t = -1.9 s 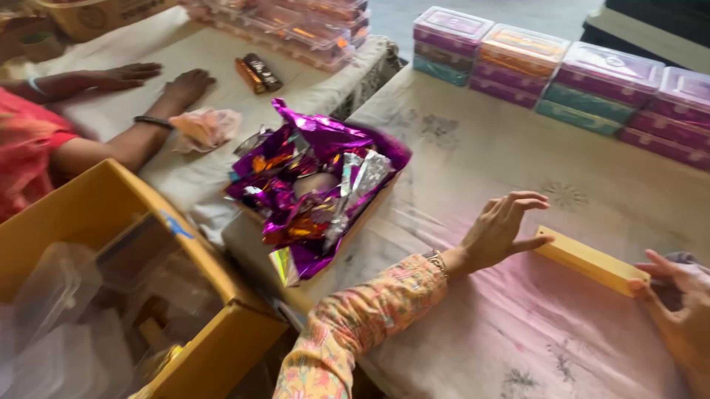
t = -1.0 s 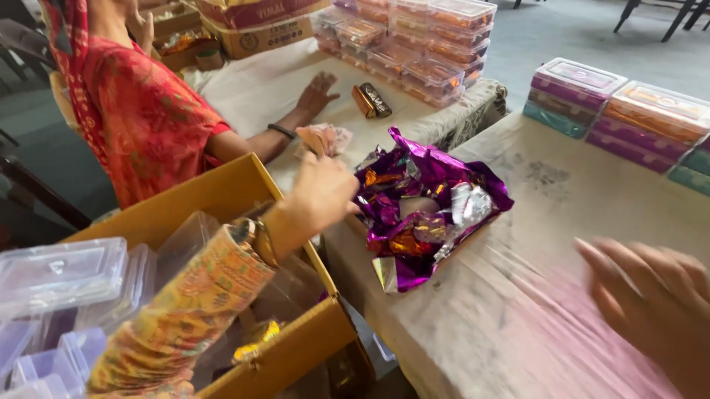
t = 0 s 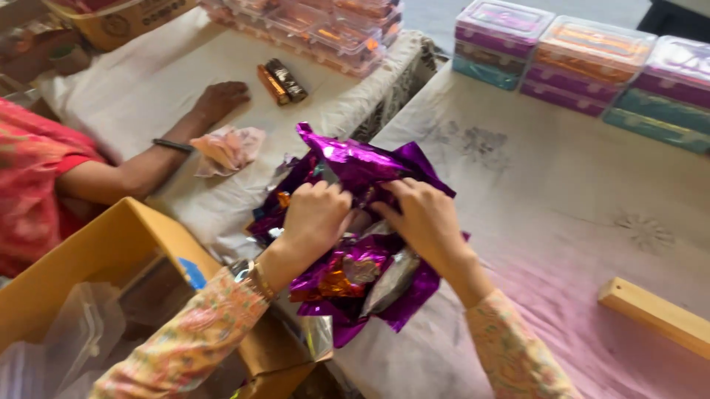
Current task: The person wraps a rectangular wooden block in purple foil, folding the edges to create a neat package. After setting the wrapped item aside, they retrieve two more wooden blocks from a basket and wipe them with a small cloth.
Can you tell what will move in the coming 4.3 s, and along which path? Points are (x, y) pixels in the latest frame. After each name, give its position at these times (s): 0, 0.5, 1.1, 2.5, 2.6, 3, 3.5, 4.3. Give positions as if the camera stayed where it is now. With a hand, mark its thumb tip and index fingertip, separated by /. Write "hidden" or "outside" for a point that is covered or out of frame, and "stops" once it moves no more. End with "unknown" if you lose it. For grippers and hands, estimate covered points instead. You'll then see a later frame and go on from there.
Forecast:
purple and silver foil sheet: hidden (400, 192) (582, 226) outside outside outside outside outside
left hand: (353, 214)/(341, 210) (368, 223)/(339, 184) (400, 223)/(378, 223) outside outside outside outside outside
right hand: (376, 207)/(384, 191) (392, 187)/(402, 184) (706, 169)/(708, 175) outside outside outside outside outside

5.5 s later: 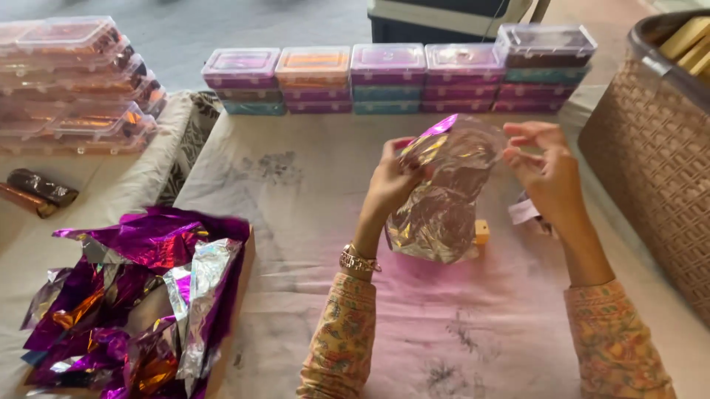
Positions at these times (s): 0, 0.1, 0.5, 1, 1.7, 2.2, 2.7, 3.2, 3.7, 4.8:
rectangular wooden block: (475, 233) (475, 233) (475, 233) (442, 226) (468, 201) (458, 214) (443, 220) (446, 211) (444, 205) (441, 203)
purple and silver foil sheet: (442, 191) (439, 190) (413, 200) (399, 177) (454, 174) (444, 186) (444, 186) (437, 190) stops
left hand: (437, 169)/(414, 138) (421, 174)/(400, 151) (393, 184)/(368, 170) (413, 201)/(417, 200) (460, 240)/(464, 184) (410, 187)/(420, 171) (429, 236)/(436, 208) (436, 236)/(429, 209) (433, 229)/(422, 220) (443, 230)/(443, 200)
right hand: (506, 152)/(507, 130) (501, 157)/(502, 141) (491, 223)/(477, 203) (480, 242)/(476, 218) (481, 218)/(475, 201) (478, 234)/(475, 214) (476, 234)/(471, 213) (480, 224)/(466, 205) (480, 232)/(469, 206) (476, 245)/(457, 195)

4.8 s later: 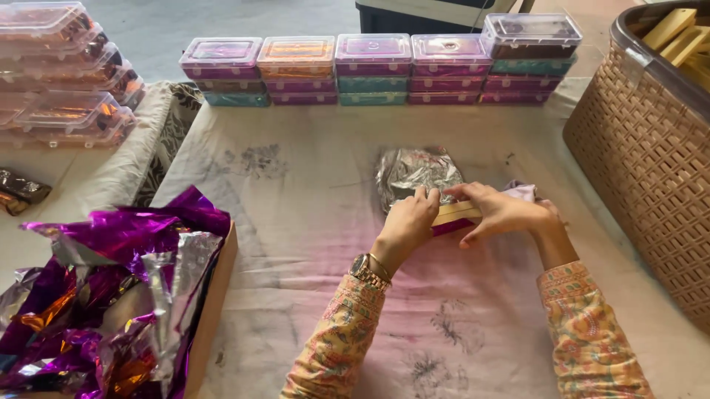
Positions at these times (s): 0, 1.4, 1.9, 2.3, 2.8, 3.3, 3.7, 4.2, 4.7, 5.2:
rectangular wooden block: (446, 215) (435, 225) (435, 225) (444, 223) (440, 224) (441, 225) (443, 221) (443, 214) (440, 218) (430, 221)
purple and silver foil sheet: (422, 186) (429, 198) (437, 213) (436, 200) (435, 202) (437, 203) (433, 199) (434, 196) (437, 201) (431, 205)
left hand: (431, 229)/(430, 200) (422, 221)/(411, 218) (432, 216)/(425, 212) (434, 228)/(431, 218) (434, 232)/(434, 214) (437, 230)/(435, 212) (429, 236)/(429, 220) (424, 229)/(427, 214) (423, 237)/(431, 209) (399, 194)/(373, 169)
right hand: (464, 244)/(444, 194) (458, 214)/(456, 214) (461, 213)/(460, 212) (460, 209)/(458, 210) (471, 192)/(463, 174) (463, 231)/(454, 211) (463, 225)/(454, 207) (464, 228)/(453, 204) stops

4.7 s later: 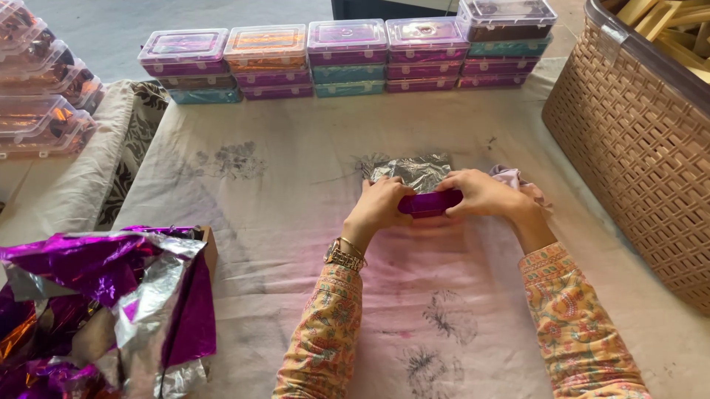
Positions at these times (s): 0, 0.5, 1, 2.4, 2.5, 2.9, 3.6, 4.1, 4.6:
left hand: (407, 223)/(414, 195) (381, 181)/(352, 157) (380, 182)/(373, 180) (396, 196)/(390, 178) (398, 196)/(393, 174) (399, 195)/(395, 180) (396, 189)/(395, 183) (387, 181)/(394, 180) (396, 193)/(393, 189)
right hand: (449, 214)/(436, 194) (450, 214)/(440, 192) (454, 213)/(444, 189) (447, 209)/(442, 176) (452, 214)/(444, 186) (444, 206)/(440, 182) (443, 187)/(440, 177) (439, 197)/(436, 181) (442, 187)/(437, 177)

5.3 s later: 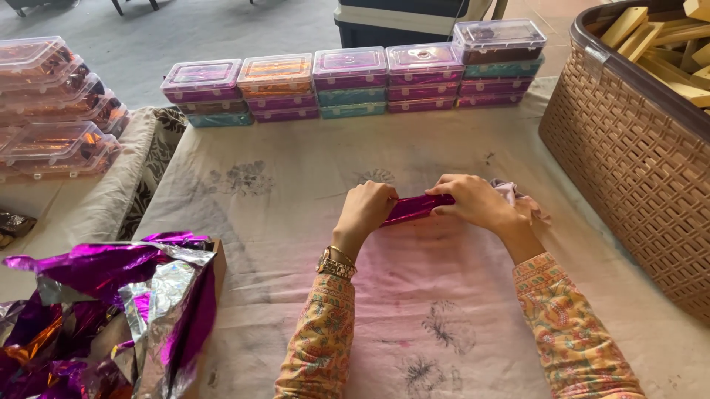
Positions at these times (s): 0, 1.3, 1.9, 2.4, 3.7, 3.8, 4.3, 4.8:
rectangular wooden block: (413, 208) (423, 202) (352, 180) (333, 178) (321, 184) (337, 177) stops
purple and silver foil sheet: (413, 208) (423, 202) (352, 180) (333, 178) (321, 184) (337, 177) stops
small pale pink cloth: (519, 199) (519, 199) (519, 199) (519, 199) (519, 199) (519, 199) (487, 195) (430, 130)
left hand: (395, 199)/(395, 200) (408, 220)/(393, 213) (346, 196)/(328, 194) (329, 194)/(310, 194) (311, 185)/(291, 191) (312, 174)/(294, 176) (351, 140)/(342, 121) (361, 152)/(362, 122)
right hand: (435, 211)/(429, 193) (432, 182)/(435, 158) (417, 209)/(418, 186) (418, 209)/(418, 188) (416, 210)/(417, 186) (419, 214)/(420, 190) (505, 198)/(496, 187) (484, 160)/(492, 114)

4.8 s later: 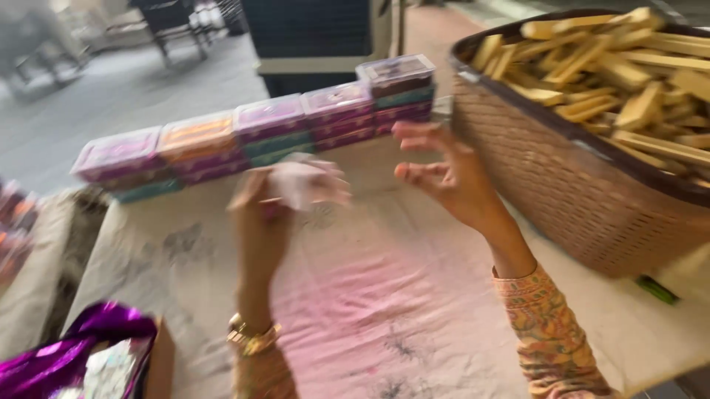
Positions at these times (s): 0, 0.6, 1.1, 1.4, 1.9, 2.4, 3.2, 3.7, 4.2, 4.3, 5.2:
small pale pink cloth: (305, 183) hidden hidden hidden hidden hidden (152, 239) (144, 223) outside outside (37, 273)
grooved wooden block: hidden hidden (660, 143) outside outside hidden hidden hidden hidden (459, 253) (362, 278)
rectangular wooden block: hidden hidden hidden hidden hidden hidden (615, 124) (686, 86) (475, 80) (378, 208) (361, 247)
left hand: (289, 197)/(284, 170) (128, 237)/(135, 250) (160, 230)/(158, 240) (167, 224)/(163, 227) (165, 240)/(159, 245) (164, 233)/(159, 242) (142, 233)/(141, 241) (133, 229)/(143, 239) (42, 229)/(59, 227) (49, 232)/(60, 226) (139, 227)/(154, 225)
right hand: (394, 183)/(392, 144) (679, 121)/outside (641, 136)/(648, 141) outside (699, 118)/outside (666, 119)/(653, 96) (608, 144)/(622, 125) (664, 104)/(678, 69) (489, 223)/(481, 193) (426, 252)/(414, 226) (357, 231)/(345, 205)

